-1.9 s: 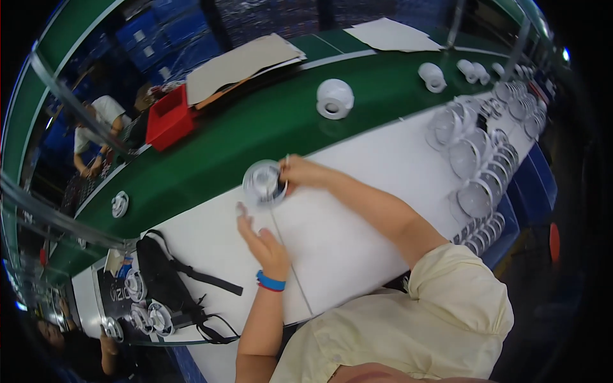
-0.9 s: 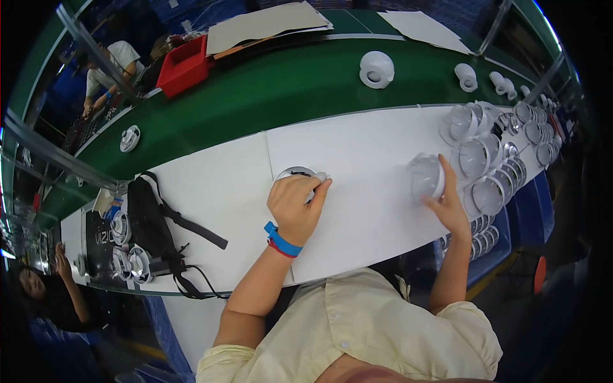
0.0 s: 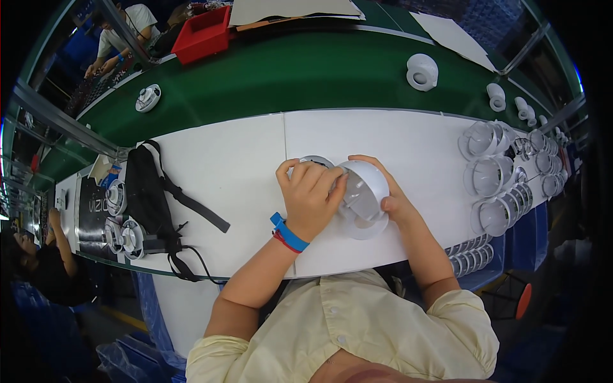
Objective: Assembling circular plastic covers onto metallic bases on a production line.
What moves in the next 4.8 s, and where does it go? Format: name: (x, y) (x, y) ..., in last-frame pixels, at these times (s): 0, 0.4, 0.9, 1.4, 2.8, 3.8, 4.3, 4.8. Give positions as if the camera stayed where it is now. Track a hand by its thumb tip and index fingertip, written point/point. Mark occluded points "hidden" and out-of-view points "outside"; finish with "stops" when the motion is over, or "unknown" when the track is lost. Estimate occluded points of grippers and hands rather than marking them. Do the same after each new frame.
round speaker base with wires: (314, 172) (314, 173) (312, 172) (316, 181) (309, 176) (386, 68) stops
white plastic dome cover: (363, 196) (362, 197) (365, 200) (378, 173) (330, 172) (391, 71) stops
round speaker base with wires: (147, 98) (147, 98) (147, 98) (147, 98) (147, 98) (147, 98) (179, 95) (179, 194)
left hand: (342, 176)/(340, 174) (341, 177)/(338, 176) (342, 181)/(343, 183) (290, 175)/(281, 160) (295, 160)/(322, 155) (316, 158)/(317, 152) (316, 160)/(317, 154) (249, 143)/(224, 137)
right hand: (382, 205)/(352, 159) (380, 201)/(349, 160) (384, 205)/(350, 164) (371, 183)/(374, 144) (330, 174)/(339, 142) (333, 39)/(346, 25) (250, 63)/(248, 66) (299, 129)/(289, 126)

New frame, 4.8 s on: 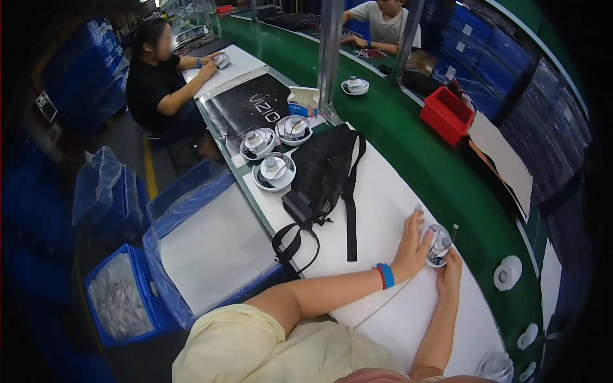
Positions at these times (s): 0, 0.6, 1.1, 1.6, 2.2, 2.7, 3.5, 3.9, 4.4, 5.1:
round speaker base with wires: (436, 245) (449, 316) (447, 332) (441, 316) (432, 286) (422, 279) (409, 278) (411, 279) (443, 278) (438, 288)
white plastic dome cover: (503, 363) (503, 363) (497, 363) (472, 350) (454, 311) (448, 317) (459, 318) (448, 312) (461, 301) (453, 301)
left hand: (430, 233)/(421, 209) (441, 272)/(452, 267) (441, 282)/(455, 275) (434, 285)/(440, 284) (437, 288)/(439, 289) (438, 291)/(441, 290) (405, 266)/(411, 246) (394, 278)/(405, 257) (426, 291)/(439, 256) (435, 263)/(448, 266)
right hand: (444, 252)/(441, 243) (487, 327)/(502, 322) (499, 355)/(507, 352) (450, 351)/(483, 334) (471, 315)/(457, 293) (447, 326)/(447, 289) (443, 322)/(460, 293) (427, 320)/(456, 293) (427, 300)/(470, 298) (415, 306)/(462, 296)

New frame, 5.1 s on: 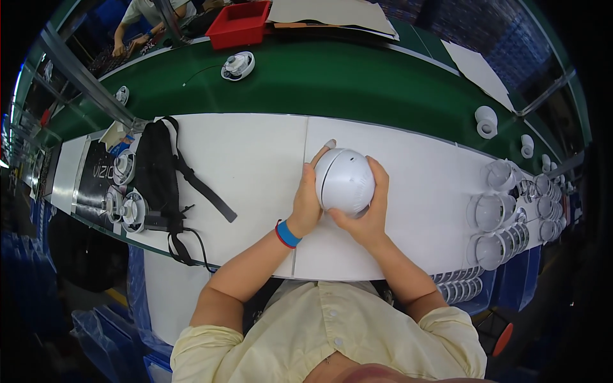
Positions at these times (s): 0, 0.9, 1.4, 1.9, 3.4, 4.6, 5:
round speaker base with wires: (328, 179) (321, 181) (311, 173) (315, 177) (317, 184) (414, 91) (435, 96)
white plastic dome cover: (349, 181) (340, 184) (332, 176) (336, 179) (338, 186) (420, 96) (440, 101)
round speaker base with wires: (238, 66) (238, 66) (238, 66) (238, 66) (238, 66) (238, 66) (376, 56)
left hand: (303, 159)/(332, 146) (300, 162)/(327, 147) (292, 153)/(320, 140) (295, 159)/(324, 145) (299, 166)/(329, 148) (331, 178)/(329, 165) (330, 181)/(329, 166)
right hand: (333, 208)/(371, 160) (337, 200)/(362, 156) (327, 196)/(348, 144) (328, 202)/(355, 146) (330, 215)/(364, 155) (418, 84)/(431, 87) (364, 85)/(373, 78)

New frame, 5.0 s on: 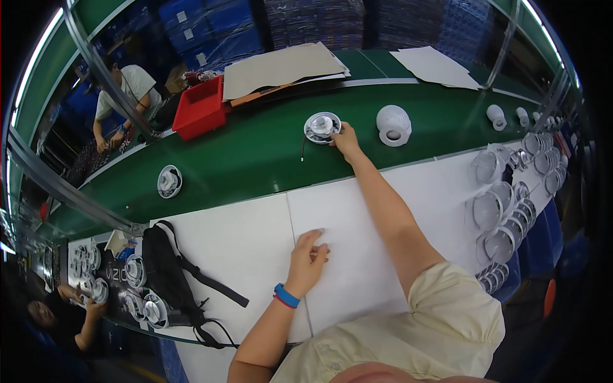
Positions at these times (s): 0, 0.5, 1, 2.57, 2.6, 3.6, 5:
round speaker base with wires: (323, 127) (314, 254) (312, 269) (243, 304) (242, 307) (299, 259) (344, 130)
white plastic dome cover: (485, 211) (485, 211) (468, 209) (333, 278) (334, 277) (330, 252) (352, 131)
left hand: (325, 246)/(320, 231) (356, 287)/(364, 279) (325, 256)/(324, 248) (310, 254)/(306, 250) (306, 251)/(298, 245) (325, 254)/(296, 224) (306, 246)/(307, 234)
right hand: (331, 136)/(338, 124) (320, 253)/(309, 228) (478, 195)/(475, 182) (349, 278)/(328, 232) (352, 275)/(332, 228) (324, 267)/(354, 221) (350, 119)/(367, 112)

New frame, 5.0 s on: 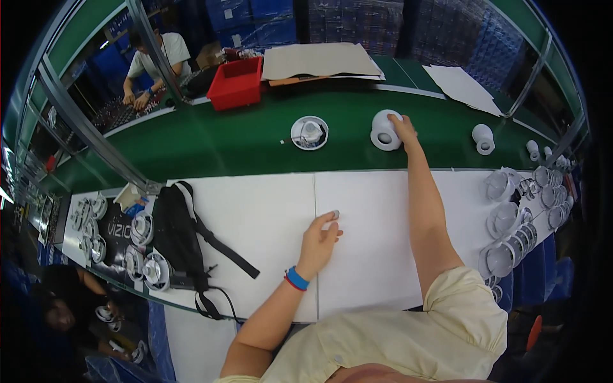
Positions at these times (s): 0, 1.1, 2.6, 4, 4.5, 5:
round speaker base with wires: (380, 126) (461, 157) stops
white plastic dome cover: (387, 129) (465, 159) stops
round speaker base with wires: (309, 133) (365, 246) (326, 236) (337, 231) (341, 219) (330, 234)
white plastic dome cover: (498, 259) (498, 253) (372, 252) (380, 226) (358, 225) (347, 234)
left hand: (336, 225)/(336, 214) (339, 242)/(345, 230) (346, 235)/(343, 235) (328, 243)/(329, 220) (350, 243)/(334, 208) (311, 220)/(335, 206)
right hand: (387, 118)/(402, 115) (492, 242)/(502, 227) (392, 259)/(356, 217) (372, 247)/(388, 201) (347, 247)/(380, 202) (338, 259)/(364, 212)

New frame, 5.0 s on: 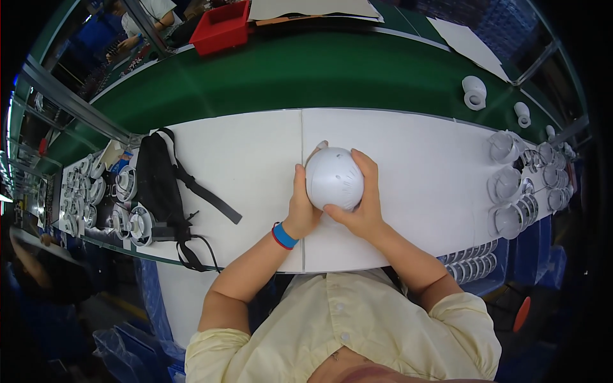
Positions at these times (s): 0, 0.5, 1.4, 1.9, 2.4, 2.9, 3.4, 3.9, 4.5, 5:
round speaker base with wires: (317, 177) (315, 174) (314, 160) (370, 58) (385, 62) stops
white plastic dome cover: (338, 179) (337, 176) (333, 161) (374, 62) (389, 67) stops
round speaker base with wires: (141, 225) (141, 225) (141, 225) (141, 225) (141, 225) (137, 230) (285, 194) (325, 184) (332, 188) (332, 186)
left hand: (296, 162)/(325, 147) (289, 160)/(322, 147) (296, 146)/(317, 145) (311, 147)/(304, 136) (131, 234)/(122, 245) (140, 245)/(132, 242) (262, 183)/(270, 168) (347, 214)/(355, 189) (357, 263)/(371, 241) (349, 216)/(369, 216)
right hand: (327, 206)/(356, 154) (325, 203)/(347, 147) (336, 145)/(333, 132) (374, 47)/(373, 51) (388, 71)/(408, 71) (367, 113)/(369, 100) (320, 160)/(300, 172) (326, 186)/(317, 180) (496, 208)/(511, 201) (497, 208)/(507, 205)

